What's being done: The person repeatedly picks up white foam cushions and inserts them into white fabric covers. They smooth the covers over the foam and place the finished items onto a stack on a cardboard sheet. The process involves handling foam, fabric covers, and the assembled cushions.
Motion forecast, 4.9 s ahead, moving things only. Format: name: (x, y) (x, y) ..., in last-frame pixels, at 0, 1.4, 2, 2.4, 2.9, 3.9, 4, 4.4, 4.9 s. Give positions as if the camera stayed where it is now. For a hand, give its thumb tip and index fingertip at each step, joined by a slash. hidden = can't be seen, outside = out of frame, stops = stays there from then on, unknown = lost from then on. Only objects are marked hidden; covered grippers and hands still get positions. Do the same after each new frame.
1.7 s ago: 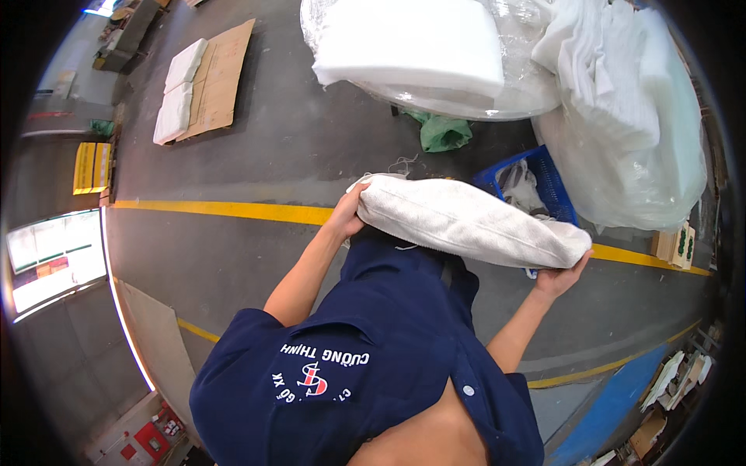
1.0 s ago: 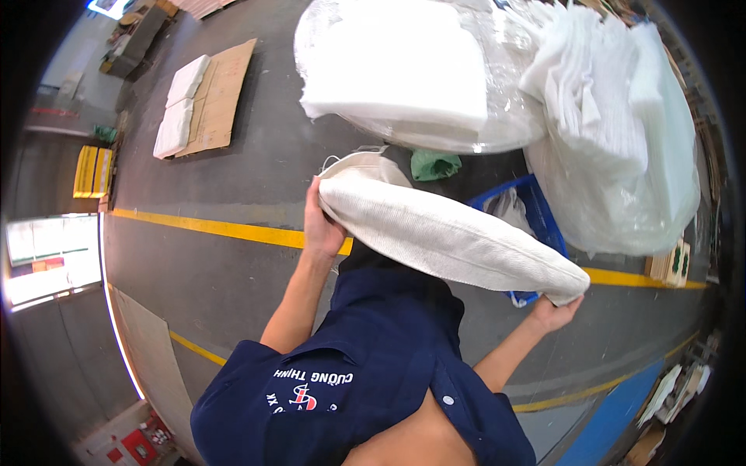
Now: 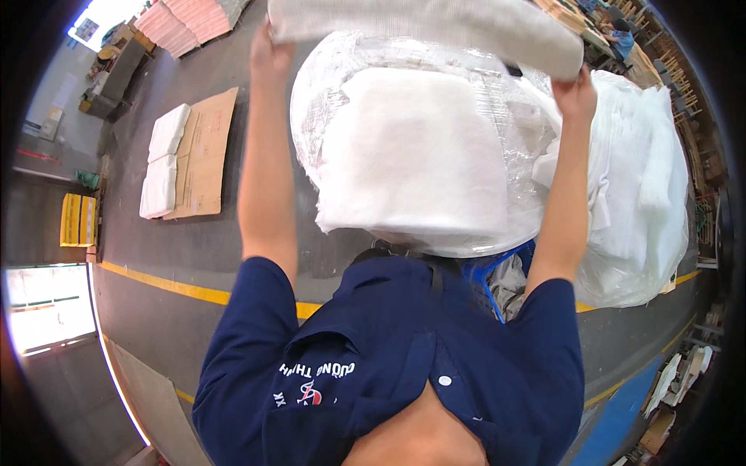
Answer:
off-white fabric cushion cover: (429, 23) (417, 142) (412, 148) (412, 149) (412, 156) (413, 145) (410, 148) (413, 137) (411, 151)
left hand: (270, 12)/(286, 1) (359, 97)/(351, 85) (364, 83)/(359, 90) (362, 87)/(353, 94) (355, 87)/(347, 89) (386, 97)/(369, 83) (373, 87)/(358, 79) (371, 113)/(355, 105) (332, 112)/(333, 120)
right hand: (583, 67)/(574, 52) (477, 99)/(484, 91) (459, 91)/(465, 98) (461, 99)/(471, 103) (465, 96)/(480, 97) (445, 100)/(454, 90) (442, 94)/(452, 85) (461, 119)/(473, 109) (498, 130)/(490, 138)

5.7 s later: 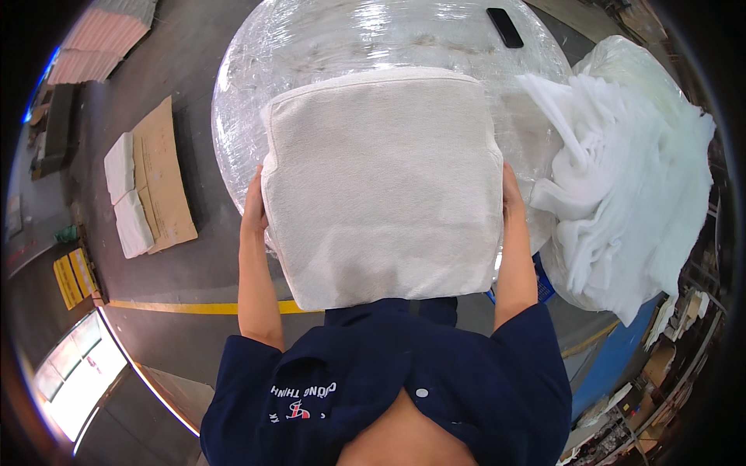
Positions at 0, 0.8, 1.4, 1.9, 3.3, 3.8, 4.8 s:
left hand: (261, 165)/(283, 163) (274, 158)/(279, 161) (298, 161)/(281, 154) (300, 105)/(293, 96) (291, 98)/(293, 112) (229, 182)/(236, 180) (254, 296)/(266, 278)
right hand: (489, 155)/(479, 152) (475, 146)/(470, 144) (462, 134)/(471, 132) (447, 89)/(452, 79) (435, 74)/(439, 91) (532, 171)/(528, 169) (523, 274)/(507, 255)

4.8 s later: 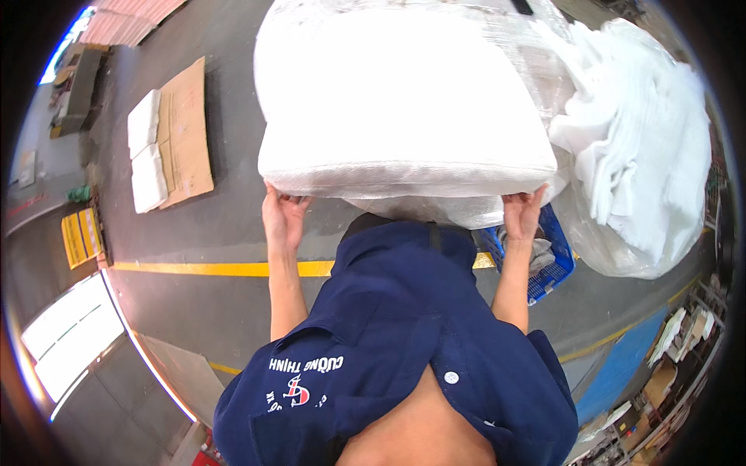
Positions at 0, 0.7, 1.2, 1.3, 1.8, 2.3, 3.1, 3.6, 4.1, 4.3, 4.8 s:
off-white fabric cushion cover: (402, 105) (408, 99) (399, 115) (398, 112) (399, 110) (397, 108) (402, 108) (393, 111) (401, 125) (382, 180) (290, 274)
left hand: (268, 183)/(285, 169) (275, 182)/(280, 164) (313, 191)/(320, 182) (314, 186)/(320, 178) (306, 181)/(314, 183) (311, 96)/(292, 101) (320, 59)/(315, 68) (305, 56)/(313, 70) (299, 111)/(320, 116) (282, 196)/(307, 184) (265, 337)/(273, 321)
right hand: (545, 186)/(528, 168) (532, 171)/(523, 153) (491, 195)/(488, 186) (485, 195)/(480, 188) (498, 162)/(500, 175) (487, 88)/(492, 99) (484, 62)/(490, 81) (468, 43)/(471, 61) (492, 88)/(478, 95) (476, 128)/(463, 131) (322, 198)/(323, 195)

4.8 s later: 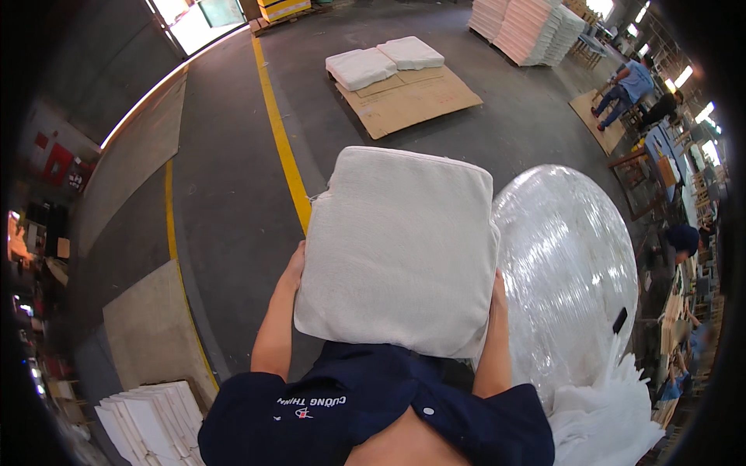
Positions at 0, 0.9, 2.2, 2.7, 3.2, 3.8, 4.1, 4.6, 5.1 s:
off-white fabric cushion cover: (399, 250) (335, 94) (393, 76) (402, 99) (405, 98) (399, 96) stops
left hand: (310, 234)/(325, 239) (258, 104)/(270, 110) (375, 58)/(371, 69) (383, 81)/(381, 87) (386, 80)/(380, 84) (394, 98)/(394, 101) (405, 87)/(405, 91) (318, 85)/(316, 89) (384, 106)/(381, 110)
right hand: (482, 263)/(475, 261) (390, 88)/(390, 106) (424, 95)/(420, 110) (420, 120)/(415, 134) (417, 120)/(415, 131) (415, 106)/(412, 111) (439, 111)/(435, 114) (360, 162)/(356, 166) (294, 233)/(293, 233)

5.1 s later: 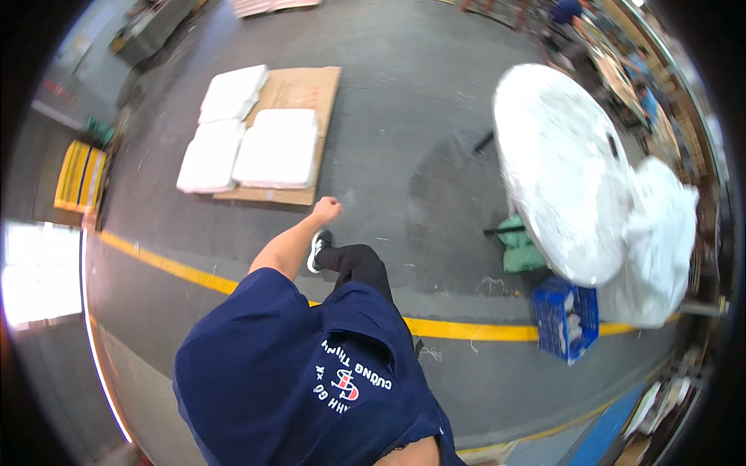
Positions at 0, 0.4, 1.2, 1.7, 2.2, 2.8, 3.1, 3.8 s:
left hand: (342, 203)/(342, 209) (462, 304)/(456, 305) (586, 374)/(583, 376) (580, 401)/(579, 397) outside/(566, 465) outside outside outside
right hand: (417, 367)/(412, 366) (482, 404)/(480, 401) (507, 412)/(503, 410) (540, 446)/(538, 444) (513, 456)/(514, 455) outside outside outside

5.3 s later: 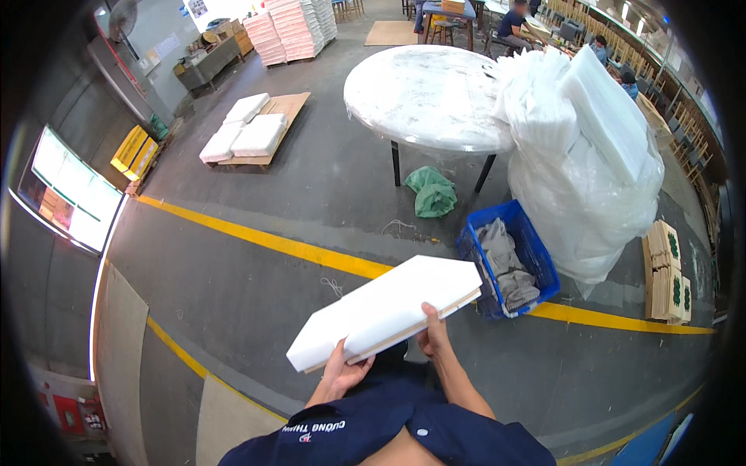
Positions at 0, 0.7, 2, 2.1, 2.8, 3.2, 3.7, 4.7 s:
notched white foam cushion: (385, 309) (400, 82) (388, 76) (390, 70) (402, 84) (416, 84) (422, 96) (424, 90)
white batting sheet: (606, 111) (606, 111) (606, 111) (606, 111) (606, 111) (606, 111) (606, 111) (588, 102)
left hand: (345, 336)/(358, 337) (397, 102)/(403, 105) (391, 58)/(388, 57) (391, 55)/(391, 53) (354, 83)/(352, 93) (373, 73)/(370, 80) (407, 95)/(410, 86) (416, 106)/(415, 96)
right hand: (424, 305)/(423, 295) (443, 87)/(432, 88) (366, 108)/(380, 111) (361, 107)/(373, 109) (432, 91)/(438, 108) (445, 101)/(441, 111) (404, 130)/(404, 140) (580, 86)/(583, 89)

